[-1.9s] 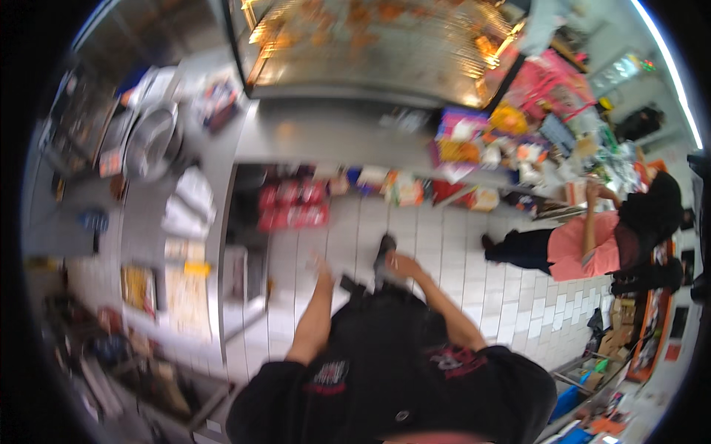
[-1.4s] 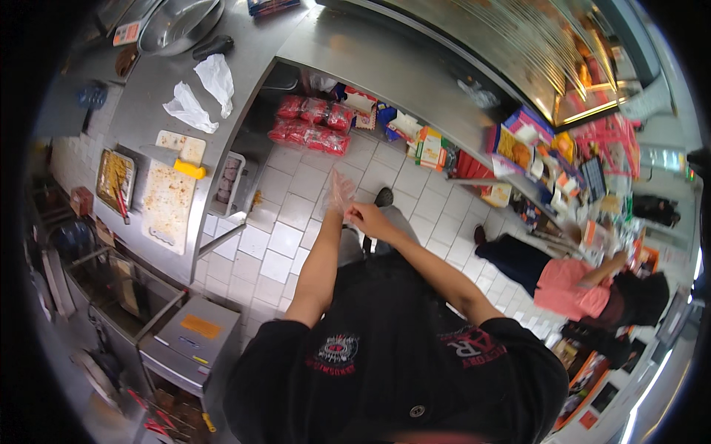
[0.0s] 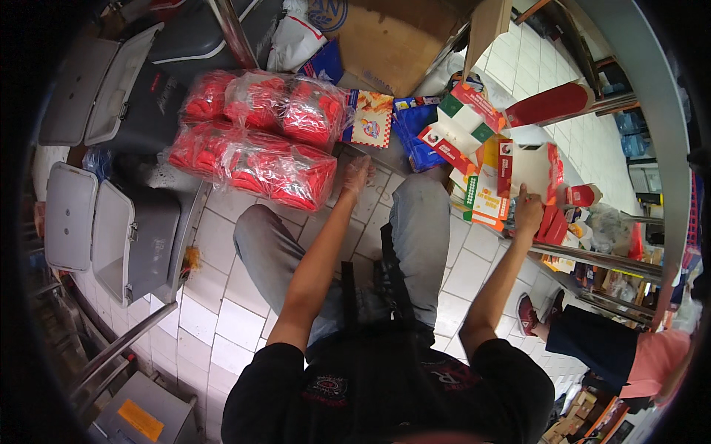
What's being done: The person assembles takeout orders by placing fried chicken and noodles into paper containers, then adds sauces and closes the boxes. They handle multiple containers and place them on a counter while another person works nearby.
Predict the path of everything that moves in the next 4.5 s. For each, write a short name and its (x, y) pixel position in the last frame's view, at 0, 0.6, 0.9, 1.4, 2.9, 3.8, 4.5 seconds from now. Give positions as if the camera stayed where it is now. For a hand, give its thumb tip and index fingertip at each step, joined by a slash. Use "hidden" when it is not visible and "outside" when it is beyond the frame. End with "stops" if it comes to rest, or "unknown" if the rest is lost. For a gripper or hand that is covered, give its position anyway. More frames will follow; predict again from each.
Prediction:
left hand: (369, 155)/(370, 159) (362, 182)/(362, 184) stops
right hand: (522, 183)/(525, 194) (352, 149)/(345, 135) (361, 142)/(348, 127) (362, 143)/(350, 128) unknown

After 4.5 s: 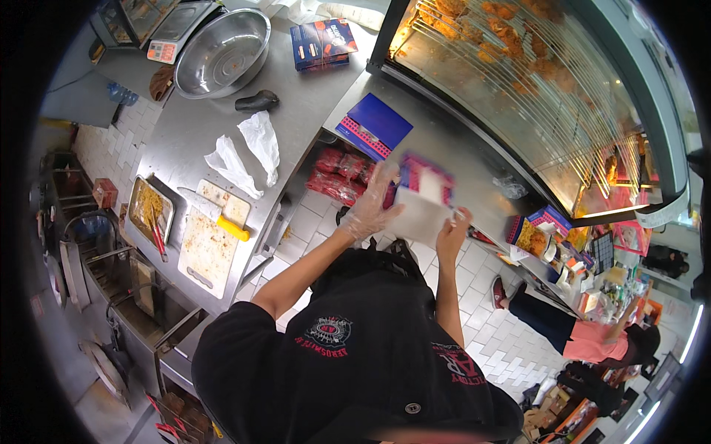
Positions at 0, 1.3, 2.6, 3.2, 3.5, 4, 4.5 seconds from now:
blue and pink takeout box: (423, 200) (453, 190) stops
blue and pink takeout box: (374, 125) (352, 178) (389, 151) (411, 125) stops
left hand: (398, 202)/(396, 168) (354, 162)/(369, 163) (319, 224)/(314, 219) (262, 158)/(256, 149) (254, 145)/(246, 137) (255, 154)/(248, 145) (306, 153)/(301, 141)
right hand: (453, 224)/(457, 205) (352, 196)/(366, 166) (426, 164)/(427, 156) (343, 217)/(342, 210) (329, 230)/(327, 226) (337, 221)/(336, 217) (327, 218)/(325, 217)

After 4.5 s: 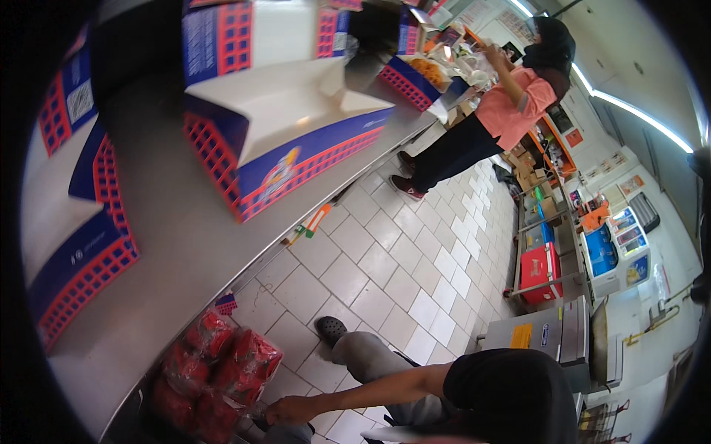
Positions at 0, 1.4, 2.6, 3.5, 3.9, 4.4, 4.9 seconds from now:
white wrapped rice portion: hidden (266, 130) (305, 20) stops
white wrapped rice portion: hidden (100, 251) hidden (64, 292) stops
left hand: (164, 418)/(146, 419) (109, 251)/(88, 264) unknown
right hand: (276, 424)/(274, 424) (270, 163)/(258, 160) outside (468, 95)/(448, 94) (457, 99)/(438, 103) (460, 99)/(447, 103) (481, 78)/(468, 85)

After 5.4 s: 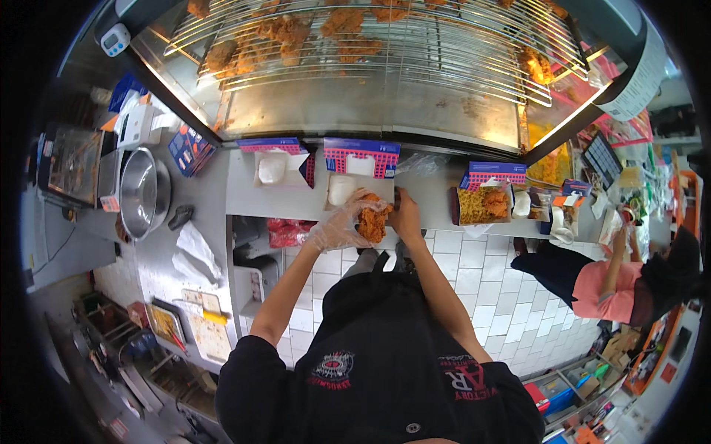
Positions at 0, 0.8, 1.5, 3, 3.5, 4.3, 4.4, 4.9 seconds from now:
blue and pink takeout box: (360, 178) (362, 182) (375, 195) (422, 190) stops
large fried chicken piece: (372, 224) (387, 205) stops
small fried chicken piece: (368, 202) (278, 171) (305, 177) (371, 186) stops
small sauce sachet: hidden hidden hidden hidden hidden (608, 115) (602, 115) (616, 138)
left hand: (373, 248)/(379, 210) (288, 178)/(279, 157) (309, 183)/(307, 170) (348, 247)/(350, 238) (378, 285)/(376, 289) (385, 266)/(378, 268) (385, 269)/(377, 271) (387, 289)/(376, 291)
right hand: (390, 206)/(393, 189) (395, 203)/(400, 193) (413, 215)/(416, 204) (599, 153)/(596, 150) (573, 142)/(575, 134) (603, 126)/(604, 121) (602, 121)/(603, 118) (616, 145)/(617, 144)

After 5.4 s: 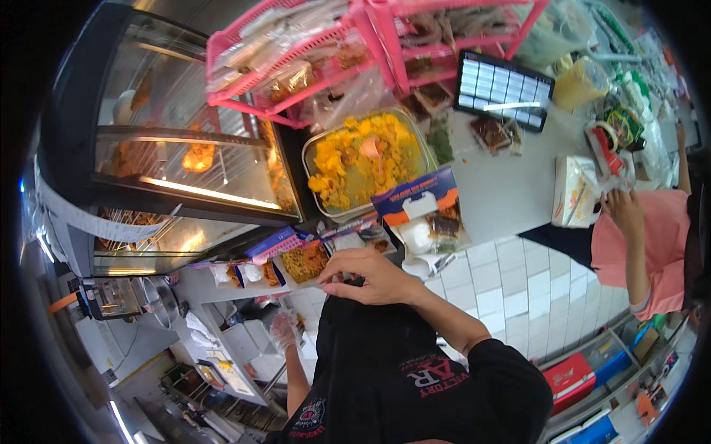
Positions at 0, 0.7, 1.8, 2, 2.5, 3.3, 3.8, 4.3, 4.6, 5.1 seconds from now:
small sauce sachet: (317, 281) (246, 277) hidden hidden hidden hidden hidden hidden hidden hidden
left hand: (278, 313)/(285, 313) (269, 314)/(279, 311) (214, 316)/(201, 311) (214, 311)/(204, 305) (249, 319)/(241, 308) (198, 344)/(194, 345) (291, 343)/(295, 340) (375, 348)/(367, 335) (467, 351)/(461, 345) (624, 311)/(618, 309)
right hand: (331, 286)/(326, 277) (252, 285)/(253, 283) (227, 315)/(219, 309) (225, 315)/(217, 308) (234, 315)/(233, 309) (235, 338)/(233, 329) (312, 350)/(315, 343) (413, 372)/(418, 365) (484, 355)/(476, 355) (555, 368)/(552, 366)

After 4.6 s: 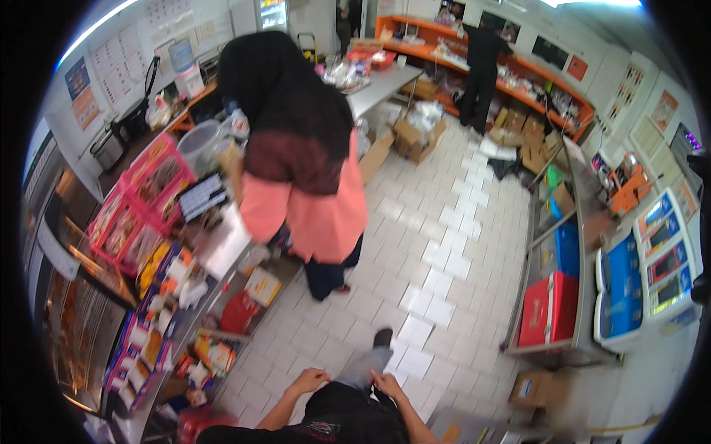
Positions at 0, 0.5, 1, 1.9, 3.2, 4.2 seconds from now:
left hand: (330, 376)/(328, 378) (454, 213)/(451, 219) (389, 235)/(388, 244) (431, 142)/(427, 148) (468, 138)/(470, 143) (501, 150)/(500, 154)
right hand: (373, 375)/(374, 382) (492, 319)/(490, 322) (468, 181)/(467, 185) (479, 154)/(478, 155) (462, 110)/(461, 112) (540, 68)/(540, 67)

